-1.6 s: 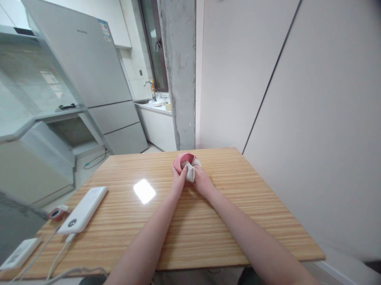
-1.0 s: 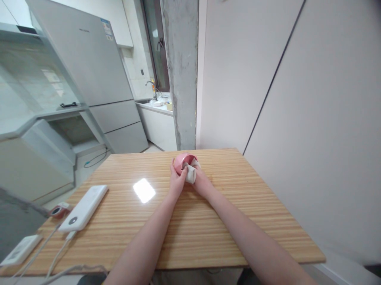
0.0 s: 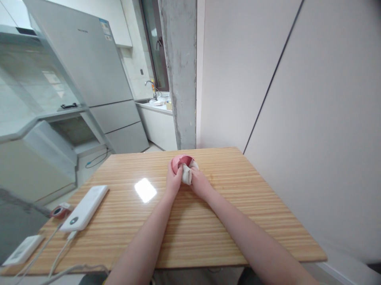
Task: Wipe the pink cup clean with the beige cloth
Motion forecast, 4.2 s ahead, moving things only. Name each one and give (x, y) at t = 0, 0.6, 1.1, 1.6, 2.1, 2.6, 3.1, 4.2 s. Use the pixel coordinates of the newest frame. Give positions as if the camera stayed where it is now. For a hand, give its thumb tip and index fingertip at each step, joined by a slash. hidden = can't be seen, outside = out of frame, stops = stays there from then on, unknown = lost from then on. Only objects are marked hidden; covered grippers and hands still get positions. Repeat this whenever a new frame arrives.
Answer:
beige cloth: (188, 173) (190, 172) (189, 172) (189, 172) (192, 171) (192, 172) (193, 172) (199, 162)
right hand: (187, 177)/(182, 174) (187, 178)/(183, 170) (188, 176)/(183, 173) (188, 176)/(183, 172) (188, 174)/(184, 170) (188, 174)/(183, 170) (188, 173)/(184, 168) (202, 168)/(196, 157)

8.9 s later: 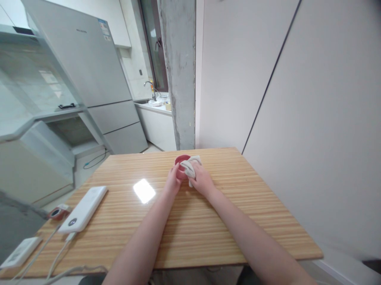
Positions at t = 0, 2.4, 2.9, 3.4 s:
right hand: (189, 174)/(186, 164) (185, 176)/(183, 169) (187, 176)/(185, 170) (187, 176)/(185, 173)

